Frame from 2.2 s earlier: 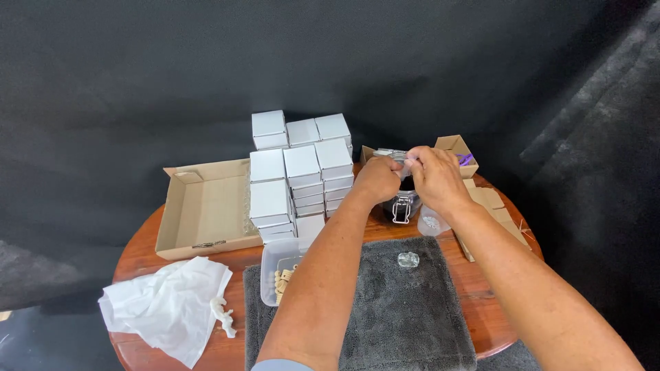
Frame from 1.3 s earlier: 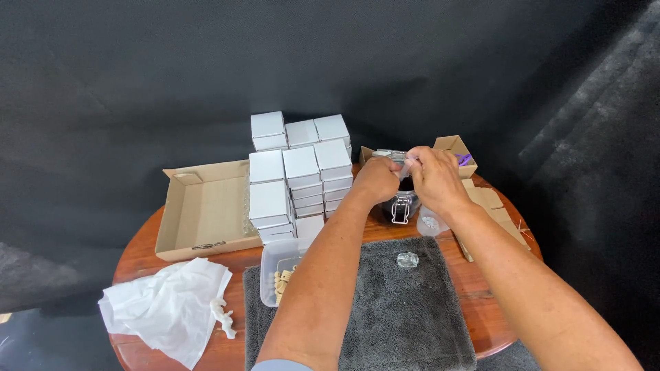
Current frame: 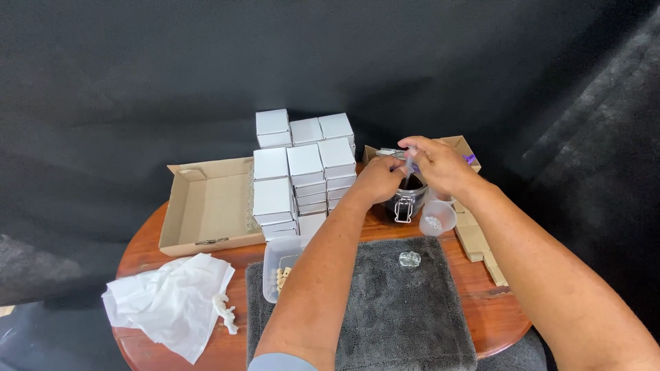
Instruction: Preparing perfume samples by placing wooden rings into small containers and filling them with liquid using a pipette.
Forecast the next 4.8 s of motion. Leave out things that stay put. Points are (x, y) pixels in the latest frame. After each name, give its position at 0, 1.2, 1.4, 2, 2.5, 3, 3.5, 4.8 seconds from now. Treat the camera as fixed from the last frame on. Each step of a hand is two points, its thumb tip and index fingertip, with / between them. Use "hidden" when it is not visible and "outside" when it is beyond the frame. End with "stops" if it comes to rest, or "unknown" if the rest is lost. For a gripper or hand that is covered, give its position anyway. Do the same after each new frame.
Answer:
clear plastic syringe pipette: (409, 163) (407, 166) (406, 166) (405, 168) (406, 168) (426, 164) (431, 169) (417, 170)
left hand: (403, 169)/(404, 164) (400, 180)/(398, 181) (398, 181)/(395, 181) (397, 181)/(392, 180) (404, 178)/(400, 175) (397, 170)/(391, 157) (416, 262)/(398, 235) (403, 273)/(397, 260)
right hand: (412, 154)/(400, 145) (408, 164)/(404, 157) (407, 164)/(404, 158) (407, 165)/(405, 158) (409, 162)/(405, 156) (440, 145)/(436, 136) (449, 146)/(446, 140) (425, 152)/(418, 145)

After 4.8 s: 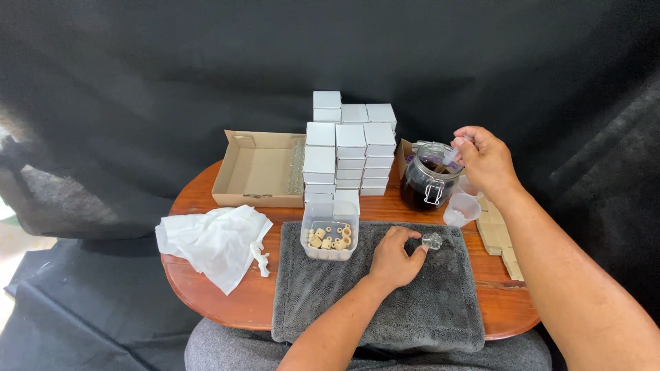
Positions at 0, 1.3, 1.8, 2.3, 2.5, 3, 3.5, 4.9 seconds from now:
left hand: (423, 250)/(419, 238) (431, 252)/(422, 225) (431, 252)/(423, 227) (429, 250)/(422, 229) stops
right hand: (461, 139)/(456, 133) (463, 142)/(458, 137) (457, 141)/(450, 142) (458, 142)/(447, 146) (458, 142)/(446, 145) (458, 144)/(447, 148) stops

